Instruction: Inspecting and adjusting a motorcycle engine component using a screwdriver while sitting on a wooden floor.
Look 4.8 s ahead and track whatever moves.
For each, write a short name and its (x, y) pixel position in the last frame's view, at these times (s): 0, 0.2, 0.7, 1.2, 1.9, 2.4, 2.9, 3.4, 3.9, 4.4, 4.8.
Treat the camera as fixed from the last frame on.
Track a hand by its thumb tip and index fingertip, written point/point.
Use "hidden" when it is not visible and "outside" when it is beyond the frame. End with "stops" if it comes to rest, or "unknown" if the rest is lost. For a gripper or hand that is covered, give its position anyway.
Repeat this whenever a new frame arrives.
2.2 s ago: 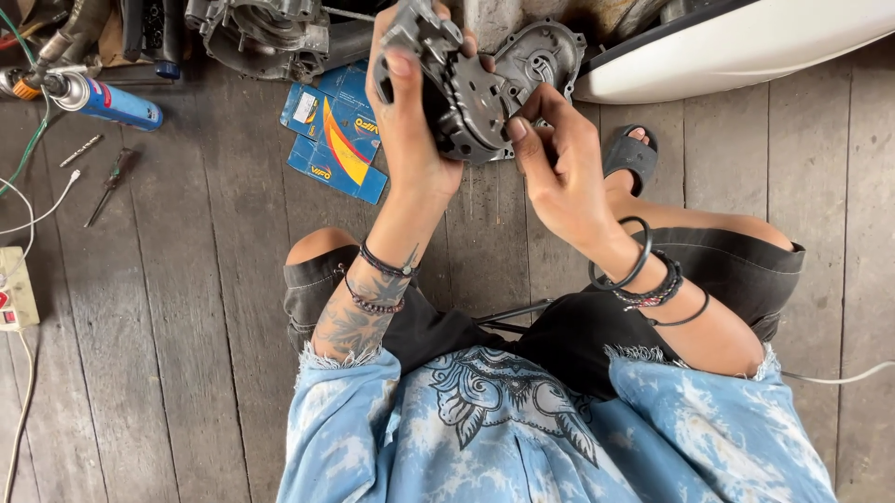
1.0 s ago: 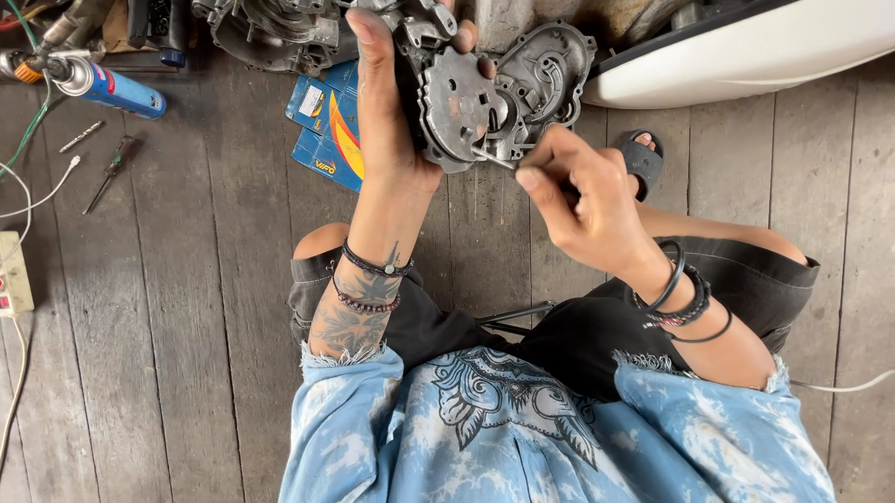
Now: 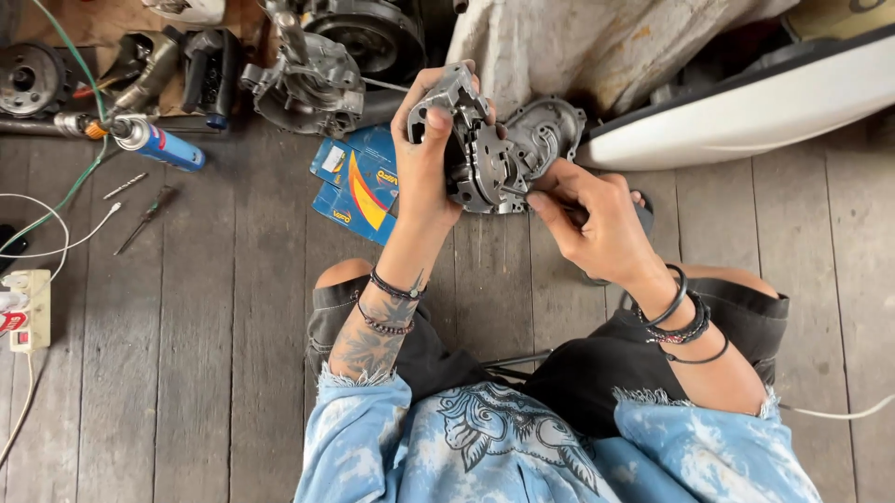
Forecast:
grey metal gear selector assembly: (466, 140) (463, 140) (472, 141) (479, 150) (485, 129) (500, 128) (477, 135) (474, 136) (477, 129) (498, 136) (497, 129)
screwdriver with metal end cap: (559, 203) (559, 194) (554, 203) (558, 206) (549, 178) (571, 156) (556, 162) (555, 164) (542, 172) (570, 159) (576, 164)
left hand: (437, 117)/(466, 82) (460, 119)/(467, 84) (467, 122)/(473, 86) (443, 129)/(488, 87) (478, 94)/(476, 102) (479, 85)/(489, 60) (445, 98)/(483, 62) (444, 101)/(465, 47) (473, 88)/(454, 73) (508, 129)/(493, 63) (502, 93)/(493, 59)
right hand: (533, 195)/(541, 206) (537, 185)/(551, 198) (536, 190)/(553, 198) (527, 195)/(552, 212) (530, 166)/(529, 171) (545, 150)/(554, 160) (537, 153)/(543, 169) (531, 154)/(536, 168) (523, 163)/(534, 167) (536, 150)/(542, 148) (556, 153)/(551, 158)

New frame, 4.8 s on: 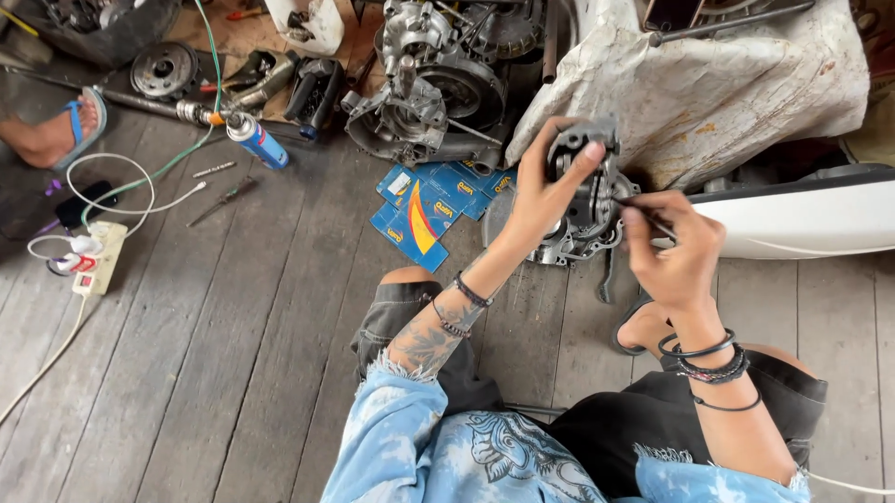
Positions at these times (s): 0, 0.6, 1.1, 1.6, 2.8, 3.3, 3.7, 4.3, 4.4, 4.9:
grey metal gear selector assembly: (585, 175) (579, 176) (582, 180) (586, 180) (580, 176) (572, 174) (573, 184) (554, 189) (538, 188) (579, 192)
screwdriver with metal end cap: (649, 218) (630, 233) (664, 194) (669, 188) (652, 217) (658, 212) (638, 243) (658, 257) (660, 261) (639, 259)
left hand: (598, 145)/(592, 118) (568, 131)/(576, 149) (561, 142)/(568, 141) (573, 141)/(556, 131) (567, 137)/(568, 130) (559, 133)/(584, 142) (565, 138)/(601, 166) (531, 161)/(574, 152) (506, 150)/(564, 146) (569, 182)/(589, 156)
right hand: (632, 205)/(626, 209) (617, 224)/(610, 212) (688, 180)/(635, 195) (690, 171)/(645, 199) (668, 213)/(625, 206) (684, 203)/(630, 211) (658, 237)/(611, 238) (698, 256)/(638, 256) (703, 266)/(644, 264) (651, 255)/(603, 252)

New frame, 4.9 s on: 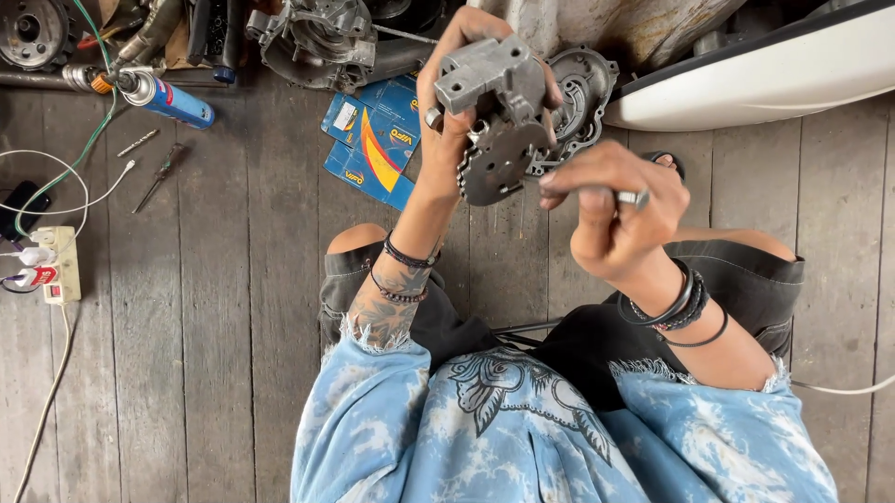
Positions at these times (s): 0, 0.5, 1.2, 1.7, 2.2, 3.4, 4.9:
grey metal gear selector assembly: (495, 119) (520, 90) (553, 113) (551, 113) (551, 114) (536, 96) (521, 72)
screwdriver with metal end cap: (590, 190) (615, 103) (646, 173) (602, 192) (599, 162) (658, 182) (620, 144)
left hand: (469, 115)/(506, 59) (540, 57)/(518, 54) (583, 99)/(518, 21) (550, 92)/(518, 68) (546, 88)/(514, 85) (520, 54)/(526, 50) (514, 57)/(532, 40)
right hand: (601, 188)/(549, 184) (641, 65)/(595, 107) (680, 171)/(624, 178) (614, 201)/(581, 188) (606, 155)/(575, 162) (700, 200)/(645, 178) (636, 150)/(604, 135)

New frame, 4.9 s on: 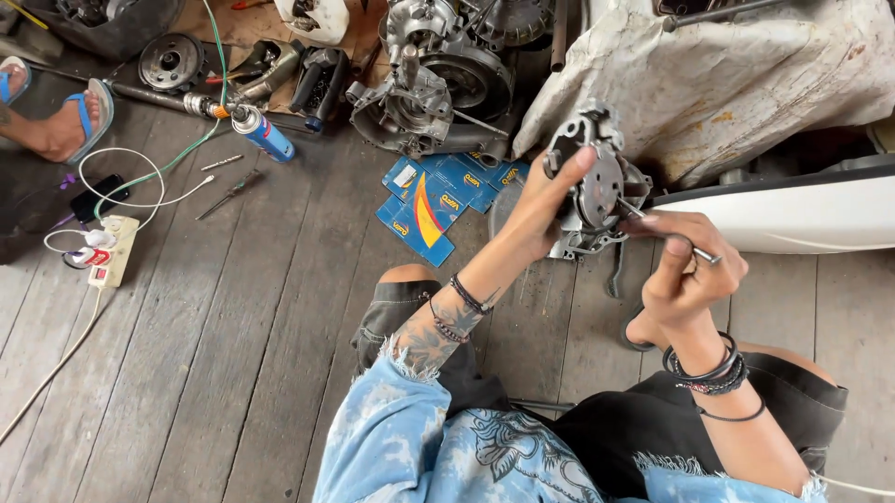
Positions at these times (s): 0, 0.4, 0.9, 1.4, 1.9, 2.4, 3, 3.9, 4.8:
grey metal gear selector assembly: (590, 168) (584, 182) (588, 193) (580, 193) (571, 182) (578, 188) (571, 184) (596, 194) (565, 173)
screwdriver with metal end cap: (668, 235) (662, 222) (651, 211) (642, 225) (634, 235) (626, 212) (628, 215) (670, 216) (638, 245)
left hand: (592, 155)/(600, 147) (585, 141)/(608, 159) (600, 158)/(619, 152) (588, 160)/(602, 141) (571, 145)/(606, 160) (580, 148)/(604, 166) (574, 145)/(558, 158) (606, 161)/(613, 163) (555, 128)/(584, 145)
right hand: (683, 240)/(654, 226) (699, 211)/(656, 222) (668, 198)/(633, 219) (662, 213)/(611, 232) (651, 233)/(611, 229) (646, 188)/(613, 219) (638, 201)/(600, 233) (687, 173)/(663, 212) (648, 255)/(622, 243)

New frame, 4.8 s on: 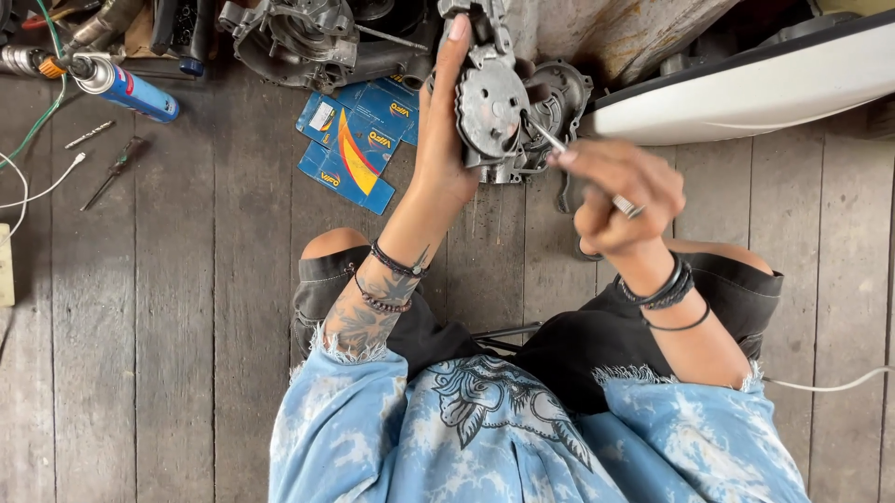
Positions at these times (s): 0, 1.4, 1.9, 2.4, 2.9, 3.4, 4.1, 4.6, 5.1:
grey metal gear selector assembly: (487, 87) (538, 105) (555, 127) (549, 135) (520, 110) (510, 130) (490, 110) (489, 104) (494, 119)
screwdriver with metal end cap: (582, 168) (620, 119) (630, 121) (671, 127) (678, 185) (596, 216) (587, 211) (603, 188) (593, 199)
left hand: (464, 28)/(505, 45) (519, 72)/(533, 34) (581, 123)/(578, 76) (559, 119)/(567, 75) (520, 72)/(541, 61) (519, 161)/(516, 67) (508, 140)/(491, 49) (492, 125)/(490, 40) (509, 159)/(498, 58)
right hand: (594, 178)/(563, 167) (544, 195)/(586, 78) (591, 113)/(611, 85) (582, 143)/(629, 91) (699, 182)/(633, 175) (621, 227)/(572, 205) (599, 200)/(546, 199) (658, 192)/(592, 184) (621, 206)/(568, 182)

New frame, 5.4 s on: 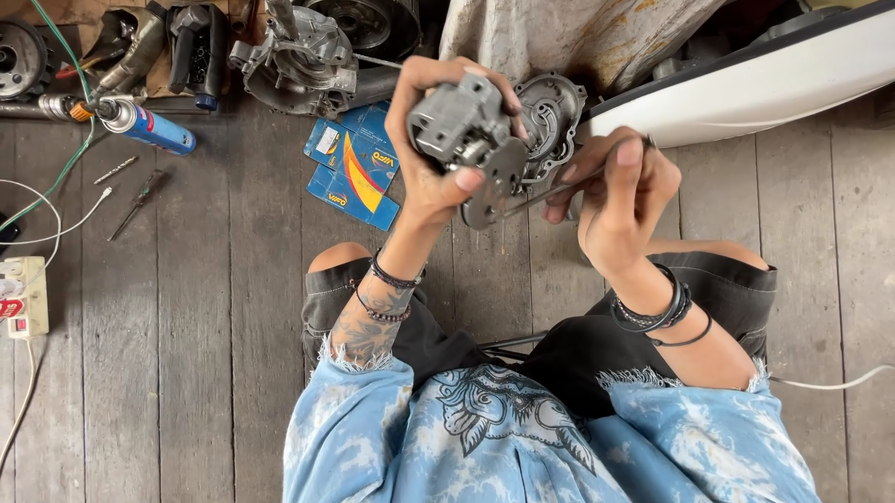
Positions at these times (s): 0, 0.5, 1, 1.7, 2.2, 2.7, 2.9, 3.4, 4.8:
grey metal gear selector assembly: (468, 142) (464, 139) (463, 145) (466, 138) (473, 133) (482, 120) (460, 111) (396, 107) (402, 105)
screwdriver with metal end cap: (576, 182) (574, 196) (575, 190) (570, 176) (571, 201) (590, 166) (565, 194) (593, 157) (586, 138)
left hand: (477, 177)/(469, 87) (476, 171)/(464, 85) (473, 186)/(461, 91) (468, 164)/(467, 81) (487, 162)/(475, 77) (515, 135)/(485, 71) (487, 117)/(448, 78) (353, 77)/(364, 72) (377, 69)/(403, 76)
right hand: (630, 145)/(573, 181) (623, 186)/(561, 200) (613, 177)/(559, 199) (600, 163)/(549, 178) (596, 201)/(551, 199) (613, 164)/(583, 160) (583, 200)/(543, 185) (585, 152)/(578, 153) (588, 133)/(579, 133)

